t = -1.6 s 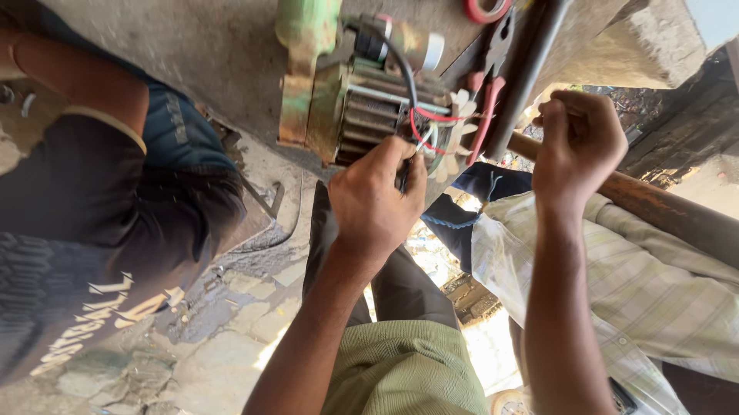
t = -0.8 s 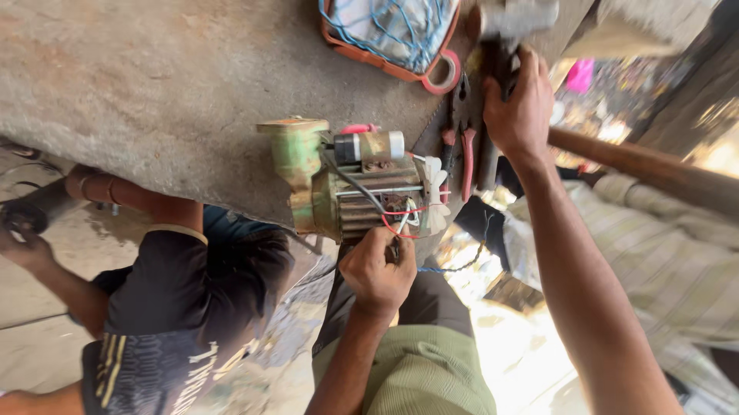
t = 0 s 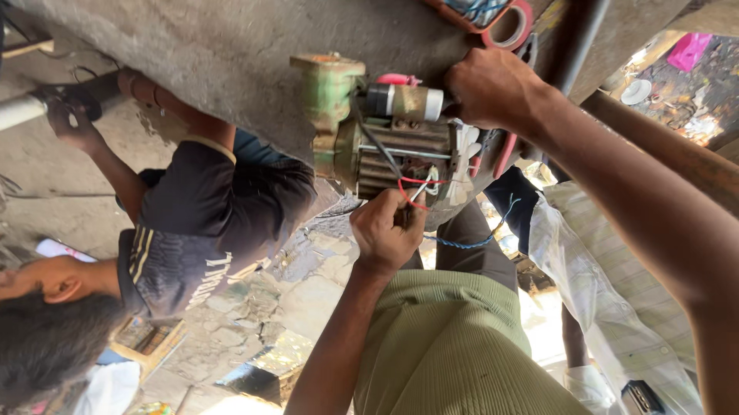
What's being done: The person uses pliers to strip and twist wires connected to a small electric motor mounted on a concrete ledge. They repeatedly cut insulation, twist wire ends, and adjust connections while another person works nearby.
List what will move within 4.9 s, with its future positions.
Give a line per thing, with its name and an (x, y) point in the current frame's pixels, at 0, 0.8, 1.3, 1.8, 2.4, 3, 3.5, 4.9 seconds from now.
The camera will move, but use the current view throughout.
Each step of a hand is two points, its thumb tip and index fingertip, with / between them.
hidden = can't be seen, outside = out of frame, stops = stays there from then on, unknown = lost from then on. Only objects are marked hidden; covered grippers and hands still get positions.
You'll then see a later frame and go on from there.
green-handled screwdriver: hidden hidden hidden hidden (431, 146) (512, 188) (481, 200) (463, 179)
left hand: (424, 198)/(406, 207) (427, 190)/(413, 194) (429, 181)/(416, 187) (427, 171)/(413, 179) (424, 161)/(412, 160) (434, 157)/(422, 164) (442, 170)/(427, 176) (447, 167)/(432, 172)
right hand: (468, 106)/(468, 97) (500, 85)/(500, 81) unknown

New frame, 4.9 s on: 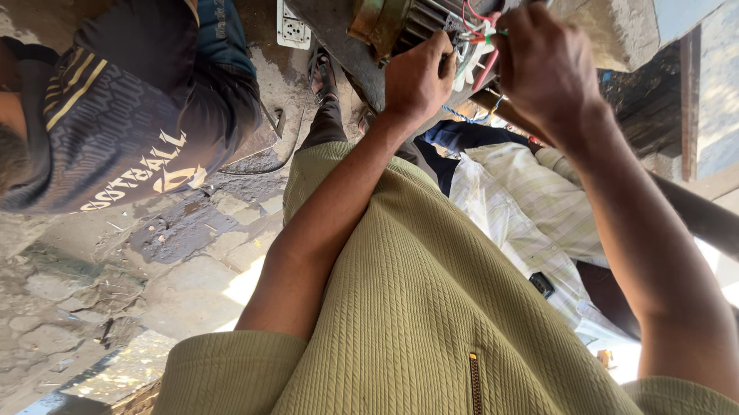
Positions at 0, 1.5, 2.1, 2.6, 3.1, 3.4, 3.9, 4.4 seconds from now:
green-handled screwdriver: (497, 35) (497, 41) (508, 33) (496, 40) (503, 37) (495, 39) (514, 39) (497, 41)
right hand: (495, 35)/(508, 32) (498, 43)/(514, 40) (503, 40)/(523, 12) (499, 34)/(508, 25) (519, 38)/(517, 24) (512, 29)/(493, 24) (500, 43)/(513, 41) (514, 49)/(519, 39)

